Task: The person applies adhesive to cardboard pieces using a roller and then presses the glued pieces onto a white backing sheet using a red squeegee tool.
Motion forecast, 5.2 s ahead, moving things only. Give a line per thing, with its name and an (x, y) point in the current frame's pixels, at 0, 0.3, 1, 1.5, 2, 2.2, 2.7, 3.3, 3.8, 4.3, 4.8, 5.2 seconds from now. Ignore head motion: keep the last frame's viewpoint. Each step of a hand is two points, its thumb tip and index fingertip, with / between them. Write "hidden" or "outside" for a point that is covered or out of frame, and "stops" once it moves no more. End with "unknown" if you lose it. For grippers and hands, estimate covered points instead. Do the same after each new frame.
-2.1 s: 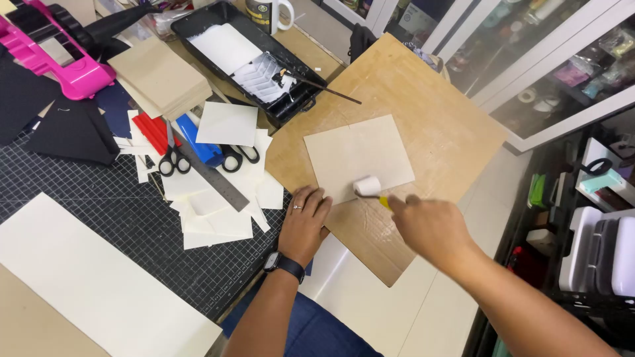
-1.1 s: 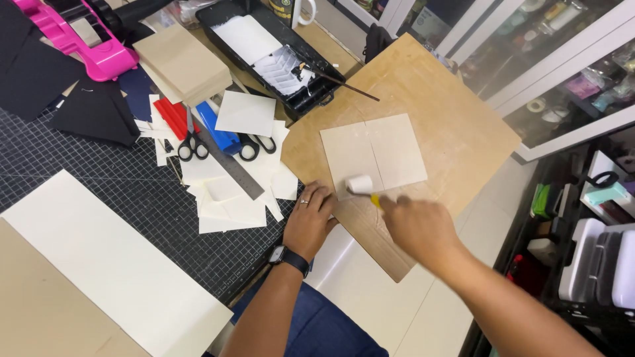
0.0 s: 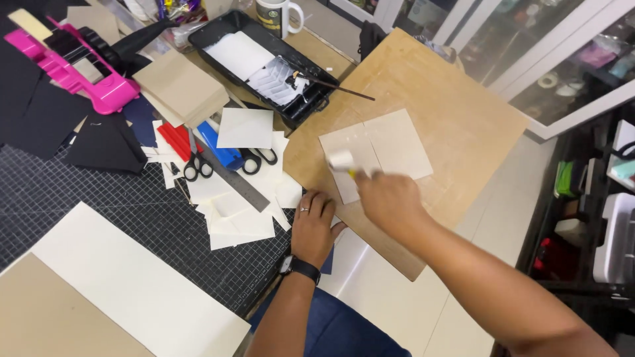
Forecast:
small paint roller with yellow handle: (350, 171) (357, 189) (352, 176) (386, 206) (409, 176) (453, 162) (382, 184) (387, 158) (448, 129) (359, 134) (352, 124) (405, 112)
left hand: (346, 223)/(333, 203) (346, 222)/(333, 202) (345, 223)/(330, 205) (344, 223)/(328, 202) (344, 223)/(329, 201) (343, 218)/(331, 199) (343, 220)/(328, 200) (342, 221)/(327, 202) (341, 218)/(331, 200) (351, 199)/(321, 180) (354, 206)/(322, 182) (359, 204)/(323, 182)
right hand: (369, 189)/(364, 178) (380, 214)/(369, 200) (373, 195)/(365, 184) (410, 222)/(403, 209) (432, 178)/(420, 172) (478, 159)/(459, 154) (400, 186)/(389, 180) (408, 158)/(395, 152) (474, 124)/(459, 119) (377, 136)/(366, 130) (372, 126)/(363, 119) (426, 109)/(411, 105)

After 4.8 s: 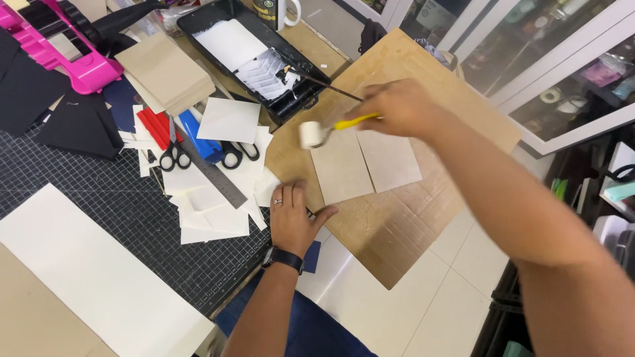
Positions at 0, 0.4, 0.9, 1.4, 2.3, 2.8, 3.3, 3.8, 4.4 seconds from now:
small paint roller with yellow handle: (335, 126) (393, 117) (378, 113) (414, 111) (443, 108) (432, 204) (283, 79) (278, 89) (278, 89)
left hand: (334, 210)/(304, 182) (339, 209)/(304, 183) (339, 209)/(304, 184) (338, 209)/(304, 183) (339, 209)/(305, 184) (336, 209)/(306, 184) (333, 207)/(307, 194) (328, 211)/(311, 188) (329, 185)/(309, 175)
right hand: (358, 129)/(349, 121) (415, 116)/(401, 110) (400, 110)/(387, 104) (438, 110)/(425, 100) (466, 108)/(461, 99) (446, 226)/(443, 209) (291, 96)/(292, 83) (377, 164)/(375, 155) (388, 198)/(385, 184)

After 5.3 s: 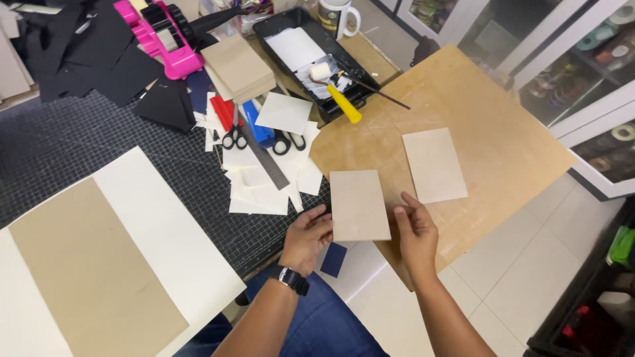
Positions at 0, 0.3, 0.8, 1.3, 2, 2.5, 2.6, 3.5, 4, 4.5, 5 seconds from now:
small rectangular cardboard piece: (359, 205) (352, 219) (317, 234) (250, 276) (85, 347) outside outside outside (109, 244) (113, 236) (123, 234)
left hand: (335, 223)/(324, 208) (326, 240)/(324, 224) (283, 264)/(281, 240) (226, 303)/(228, 273) outside/(70, 352) outside outside outside (30, 343)/(23, 317) (113, 243)/(114, 227) (124, 242)/(126, 225)
right hand: (400, 211)/(405, 194) (390, 218)/(385, 205) (358, 226)/(356, 205) (301, 255)/(299, 240) (162, 282)/(161, 253) (77, 336)/(77, 282) (70, 354)/(69, 290) (78, 344)/(89, 267) (121, 284)/(148, 210) (109, 265)/(166, 209) (113, 259)/(173, 212)

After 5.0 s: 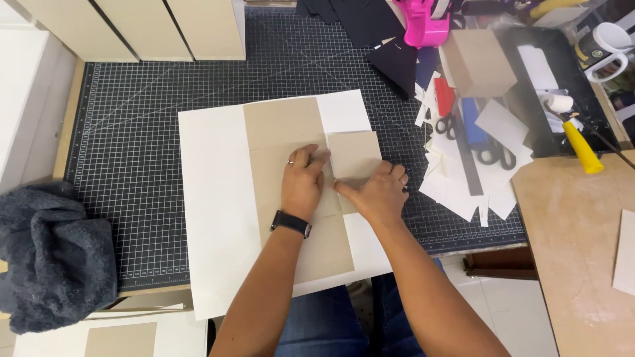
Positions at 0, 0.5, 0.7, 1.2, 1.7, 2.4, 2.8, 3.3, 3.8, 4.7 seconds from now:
left hand: (315, 170)/(327, 157) (319, 167)/(329, 158) (321, 167)/(329, 157) (321, 166)/(329, 156) (322, 166)/(328, 157) (323, 166)/(328, 157) (323, 165)/(329, 157) (322, 164)/(329, 156) (322, 161)/(326, 144) (324, 157)/(326, 142)
right hand: (329, 184)/(382, 169) (331, 184)/(382, 167) (330, 183)/(383, 168) (330, 184)/(382, 167) (330, 185)/(381, 167) (332, 186)/(381, 166) (331, 185)/(382, 164) (333, 187)/(383, 162) (335, 189)/(383, 163) (341, 195)/(380, 164)

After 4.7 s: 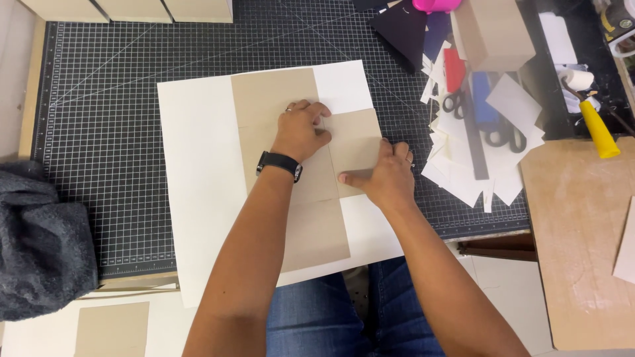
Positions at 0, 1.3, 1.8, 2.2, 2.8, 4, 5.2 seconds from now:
left hand: (323, 134)/(326, 118) (336, 156)/(326, 130) (339, 178)/(325, 131) (337, 186)/(324, 131) (336, 186)/(322, 130) (336, 194)/(330, 135) (328, 168)/(319, 121)
right hand: (342, 178)/(384, 144) (340, 185)/(381, 138) (353, 199)/(363, 154) (371, 181)/(382, 138) (385, 163)/(383, 138) (376, 192)/(362, 125) (377, 191)/(364, 126)

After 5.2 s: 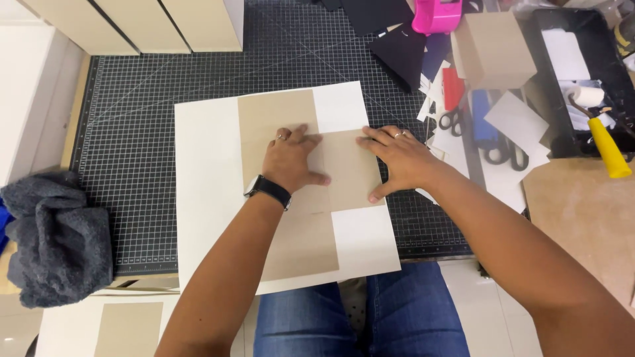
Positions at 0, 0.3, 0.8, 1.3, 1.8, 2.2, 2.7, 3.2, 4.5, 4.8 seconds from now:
small rectangular cardboard piece: (350, 171) (351, 171) (351, 170) (352, 169) (350, 171) (351, 170) (352, 171) (345, 197) (187, 186) (218, 202)
white backing sheet with cardboard strip: (286, 181) (286, 181) (286, 181) (286, 181) (286, 181) (286, 181) (286, 181) (275, 195) (285, 190) (285, 193)
left hand: (326, 182)/(319, 138) (327, 182)/(320, 136) (332, 205)/(320, 137) (330, 211)/(319, 137) (329, 211)/(322, 146) (333, 210)/(323, 146) (331, 213)/(323, 149) (263, 330)/(228, 322) (255, 95)/(248, 73) (318, 147)/(306, 120)
right hand: (370, 205)/(361, 143) (370, 207)/(361, 143) (373, 208)/(360, 137) (375, 208)/(358, 135) (373, 211)/(357, 136) (374, 208)/(357, 134) (375, 211)/(356, 135) (343, 209)/(355, 155) (289, 333)/(288, 288) (349, 293)/(346, 270)

